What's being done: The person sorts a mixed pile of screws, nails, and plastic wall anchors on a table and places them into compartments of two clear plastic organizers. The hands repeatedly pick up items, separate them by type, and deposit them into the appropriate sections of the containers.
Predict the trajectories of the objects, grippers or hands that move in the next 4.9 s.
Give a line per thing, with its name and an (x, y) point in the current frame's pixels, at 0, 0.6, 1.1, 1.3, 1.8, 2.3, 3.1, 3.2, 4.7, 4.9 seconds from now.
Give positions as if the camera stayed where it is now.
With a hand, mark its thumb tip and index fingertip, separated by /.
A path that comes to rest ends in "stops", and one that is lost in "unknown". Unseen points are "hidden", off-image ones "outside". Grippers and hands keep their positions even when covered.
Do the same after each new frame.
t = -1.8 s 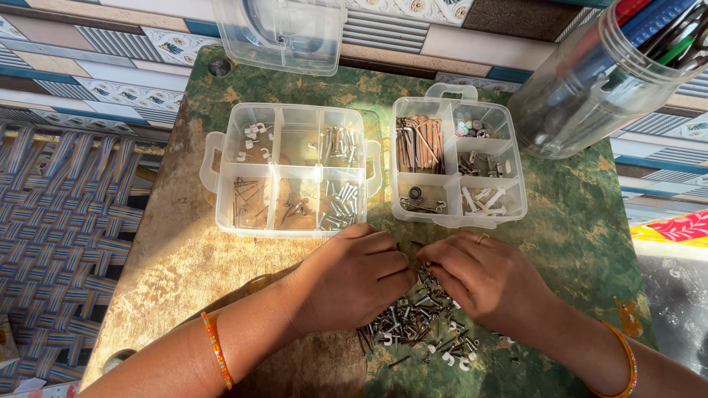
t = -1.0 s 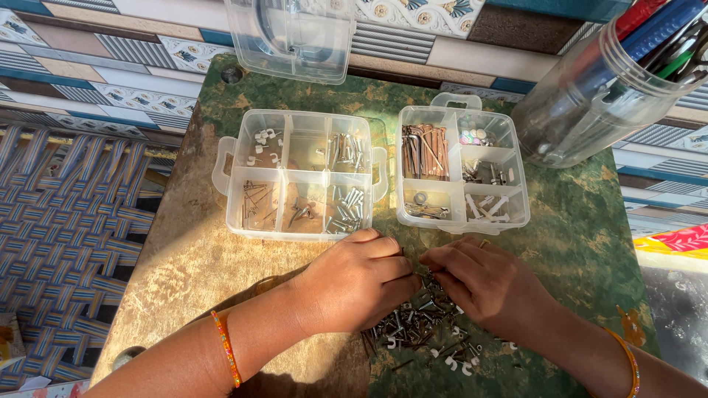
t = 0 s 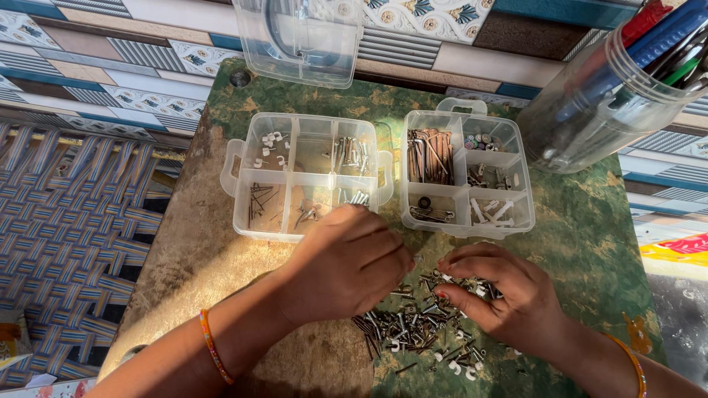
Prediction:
small black screw: hidden hidden hidden hidden hidden (426, 284) (423, 287) (422, 287) (303, 184) (310, 193)
left hand: (403, 272)/(402, 259) (362, 220)/(365, 209) (388, 271)/(398, 250) (388, 271)/(398, 250) (400, 276)/(409, 259) (411, 290)/(416, 283) (410, 292)/(413, 284) (410, 292)/(414, 284) (297, 197)/(295, 187) (300, 208)/(298, 200)
right hand: (442, 296)/(456, 270) (453, 275)/(463, 253) (417, 299)/(401, 259) (427, 294)/(408, 267) (437, 283)/(435, 273) (432, 296)/(447, 281) (431, 296)/(436, 278) (431, 296)/(436, 278) (451, 278)/(448, 261) (452, 276)/(451, 257)

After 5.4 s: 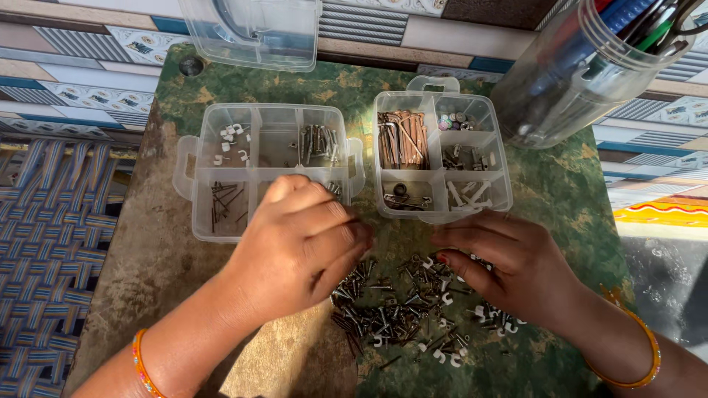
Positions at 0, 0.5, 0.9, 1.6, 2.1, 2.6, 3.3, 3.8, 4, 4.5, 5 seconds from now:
left hand: (358, 253)/(358, 243) (396, 313)/(407, 294) (404, 304)/(409, 288) outside (604, 353)/(663, 289) (621, 327)/(629, 311) (658, 350)/(672, 341) (608, 344)/(651, 324) (437, 287)/(455, 256) (336, 292)/(340, 278) (336, 307)/(340, 289)
right hand: (442, 261)/(437, 239) (437, 293)/(439, 281) (429, 285)/(437, 274) (433, 251)/(443, 246) (475, 219)/(487, 208) (484, 215)/(498, 206) (499, 212)/(513, 219) (433, 275)/(420, 241) outside/(363, 362) outside/(354, 323) (404, 317)/(389, 269)

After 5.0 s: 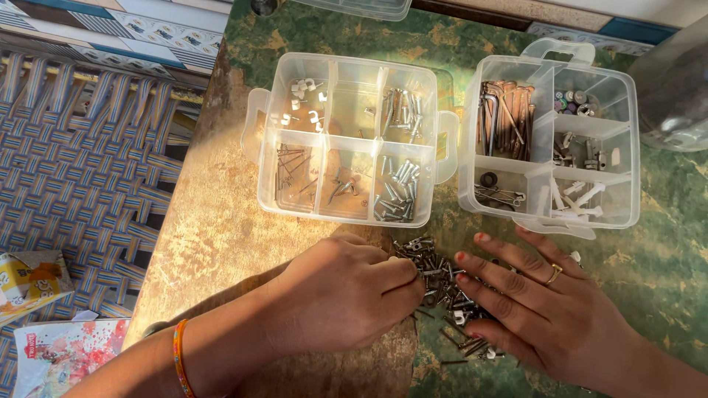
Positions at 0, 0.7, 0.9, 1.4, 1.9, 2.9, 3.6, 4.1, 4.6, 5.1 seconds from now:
left hand: (398, 311)/(406, 293) (390, 295)/(392, 273) (390, 292)/(393, 264) (392, 278)/(394, 262) (388, 244)/(413, 194) (372, 286)/(370, 274) (380, 269)/(401, 251) (364, 306)/(355, 289) (352, 306)/(350, 292) (358, 312)/(366, 288)
right hand: (469, 332)/(461, 277) (475, 364)/(467, 320) (478, 361)/(470, 316) (476, 362)/(473, 321) (477, 359)/(472, 321) (480, 359)/(474, 323) stops

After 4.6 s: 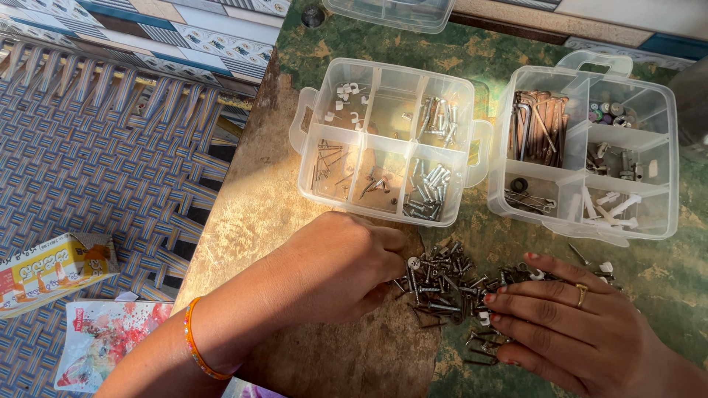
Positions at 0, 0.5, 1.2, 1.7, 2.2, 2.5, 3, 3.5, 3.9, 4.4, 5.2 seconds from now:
left hand: (381, 294)/(380, 280) (385, 301)/(394, 279) (398, 305)/(391, 288) (416, 233)/(412, 226) (416, 222)/(416, 208) (413, 211)/(413, 200) (420, 242)/(426, 228) (422, 239)/(444, 215) (437, 267)/(468, 240) (459, 348)/(489, 291) (458, 355)/(451, 313)
right hand: (502, 357)/(500, 325) (502, 359)/(500, 326) (501, 358)/(500, 328) (502, 361)/(502, 329) (502, 362)/(502, 330) (503, 363)/(502, 330) (502, 365)/(501, 331) (506, 363)/(507, 329) (520, 312)/(514, 284) (543, 304)/(527, 276) (509, 326)/(505, 303)

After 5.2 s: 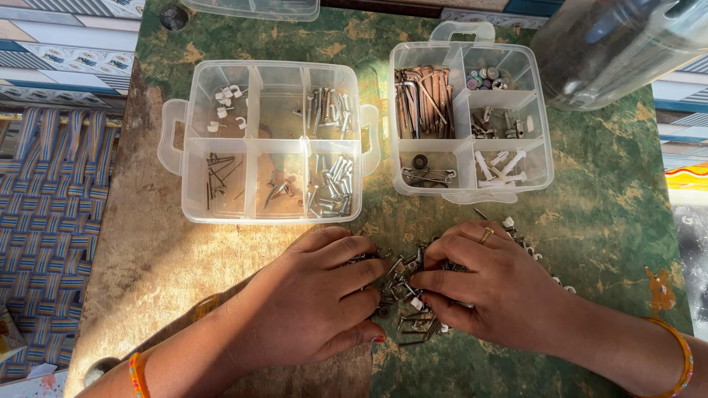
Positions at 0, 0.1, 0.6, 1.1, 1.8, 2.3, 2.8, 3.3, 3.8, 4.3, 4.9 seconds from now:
short silver screw: hidden hidden hidden hidden hidden hidden hidden hidden (418, 329) (408, 322) (353, 247)
left hand: (377, 348)/(364, 308) (377, 348)/(363, 308) (375, 348)/(365, 309) (374, 348)/(362, 312) (375, 348)/(362, 312) (375, 345)/(363, 309) (379, 343)/(364, 307) (397, 353)/(411, 351) (398, 349)/(378, 359) (388, 341)/(406, 341) (350, 268)/(343, 251)
right hand: (426, 303)/(418, 282) (427, 306)/(423, 287) (433, 300)/(413, 279) (428, 299)/(413, 280) (422, 300)/(416, 283) (428, 321)/(408, 307) (438, 311)/(413, 303) (424, 334)/(416, 320) (433, 333)/(437, 318) (423, 331)/(424, 313) (481, 289)/(479, 228)

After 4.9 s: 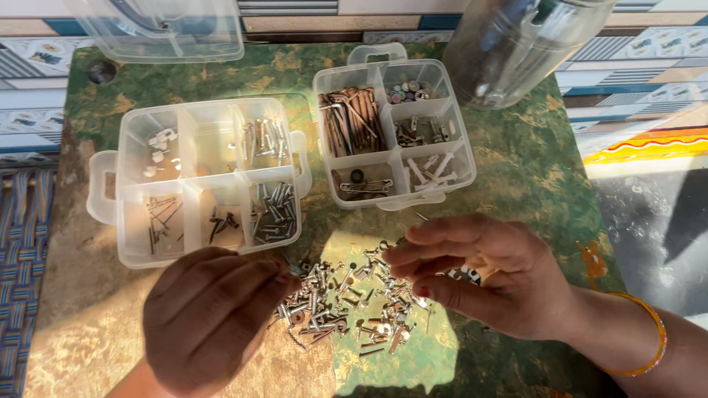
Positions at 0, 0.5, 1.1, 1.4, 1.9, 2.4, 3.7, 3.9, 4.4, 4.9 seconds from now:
left hand: (296, 291)/(286, 276) (293, 260)/(296, 245) (299, 320)/(318, 285) (297, 325)/(321, 284) (319, 312)/(324, 287) (314, 322)/(327, 292) (319, 318)/(323, 291) (319, 317)/(324, 292) (319, 319)/(324, 290) (338, 327)/(335, 313)
right hand: (424, 291)/(412, 235) (453, 258)/(441, 241) (432, 256)/(439, 245) (445, 144)/(448, 133) (433, 277)/(423, 256) (432, 293)/(431, 276) (453, 251)/(423, 238) (449, 263)/(420, 251) (431, 277)/(425, 259) (386, 336)/(370, 324)

